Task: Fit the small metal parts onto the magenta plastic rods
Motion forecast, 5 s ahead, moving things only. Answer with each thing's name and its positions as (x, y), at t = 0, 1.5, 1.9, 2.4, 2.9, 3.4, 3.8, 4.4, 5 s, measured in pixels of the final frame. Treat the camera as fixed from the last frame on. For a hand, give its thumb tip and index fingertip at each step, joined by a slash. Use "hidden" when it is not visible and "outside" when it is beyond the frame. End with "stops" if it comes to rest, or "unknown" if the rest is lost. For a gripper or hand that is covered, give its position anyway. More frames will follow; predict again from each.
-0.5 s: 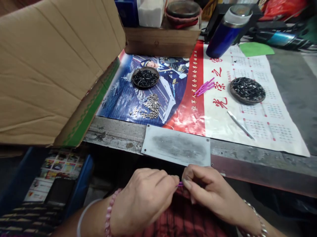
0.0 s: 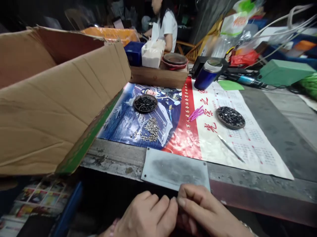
magenta plastic rod: hidden (133, 192) (165, 205) (186, 200) (193, 176) (196, 181) (193, 182) (194, 195) (194, 196)
left hand: (174, 215)/(178, 204) (137, 177)/(139, 175) (172, 187)/(169, 182) (193, 183)/(186, 179) (197, 178)/(191, 176) (199, 187)/(197, 184) (190, 191)/(196, 191) (187, 203)/(197, 204) (187, 206)/(195, 202)
right hand: (174, 194)/(186, 212) (152, 186)/(150, 189) (183, 189)/(177, 190) (202, 185)/(199, 184) (200, 179)/(196, 180) (194, 184)/(197, 181) (192, 183)/(191, 180) (191, 196)/(188, 197) (191, 196)/(188, 205)

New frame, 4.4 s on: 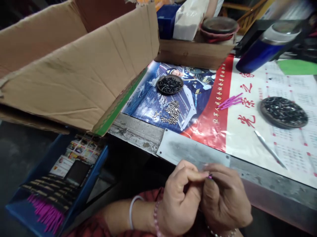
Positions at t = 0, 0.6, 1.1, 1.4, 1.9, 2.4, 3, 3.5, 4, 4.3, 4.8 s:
magenta plastic rod: (210, 176) (209, 177) (198, 170) (199, 171) (201, 177) (203, 185) (204, 171) (204, 163) (209, 180) hidden hidden
left hand: (200, 181)/(212, 184) (199, 183)/(210, 182) (191, 176)/(201, 177) (193, 177)/(202, 179) (191, 178)/(197, 181) (191, 183)/(202, 186) (192, 158)/(201, 163) (197, 161)/(205, 166) (211, 185)/(206, 180) (213, 194)/(208, 180) (212, 194)/(207, 184)
right hand: (206, 176)/(202, 177) (205, 176)/(200, 183) (196, 173)/(194, 175) (199, 172)/(194, 171) (199, 170)/(193, 175) (247, 172)/(224, 182) (254, 182)/(249, 179) (232, 183)/(231, 181) (213, 182)/(208, 186) (211, 178)/(207, 185) (209, 180)/(205, 186)

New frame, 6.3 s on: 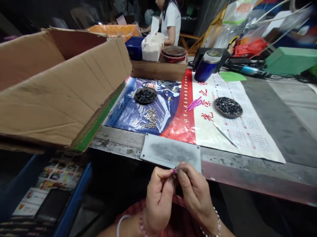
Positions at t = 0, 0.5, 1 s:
magenta plastic rod: (175, 171) (176, 172) (174, 181)
left hand: (170, 176)/(175, 175) (168, 178)/(175, 174) (169, 186)/(175, 184)
right hand: (177, 170)/(176, 179) (185, 166)/(179, 179) (180, 174)/(180, 184)

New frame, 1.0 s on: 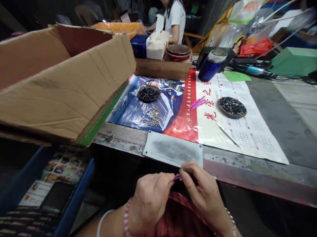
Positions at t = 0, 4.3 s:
left hand: (171, 181)/(177, 180) (194, 116)/(187, 112)

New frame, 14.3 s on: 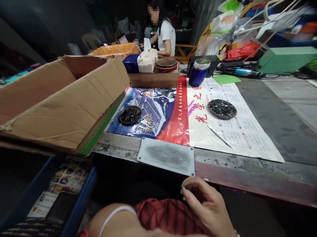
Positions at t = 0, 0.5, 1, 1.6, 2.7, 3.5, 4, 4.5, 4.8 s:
magenta plastic rod: hidden hidden hidden (164, 185) hidden (158, 181) (161, 179) hidden hidden
right hand: (184, 189)/(183, 193) (177, 185)/(177, 191) (174, 183)/(175, 185) (172, 183)/(171, 187) (162, 184)/(159, 185) (163, 181)/(160, 183) (166, 182)/(162, 184) (166, 182)/(166, 186) (166, 182)/(163, 185)

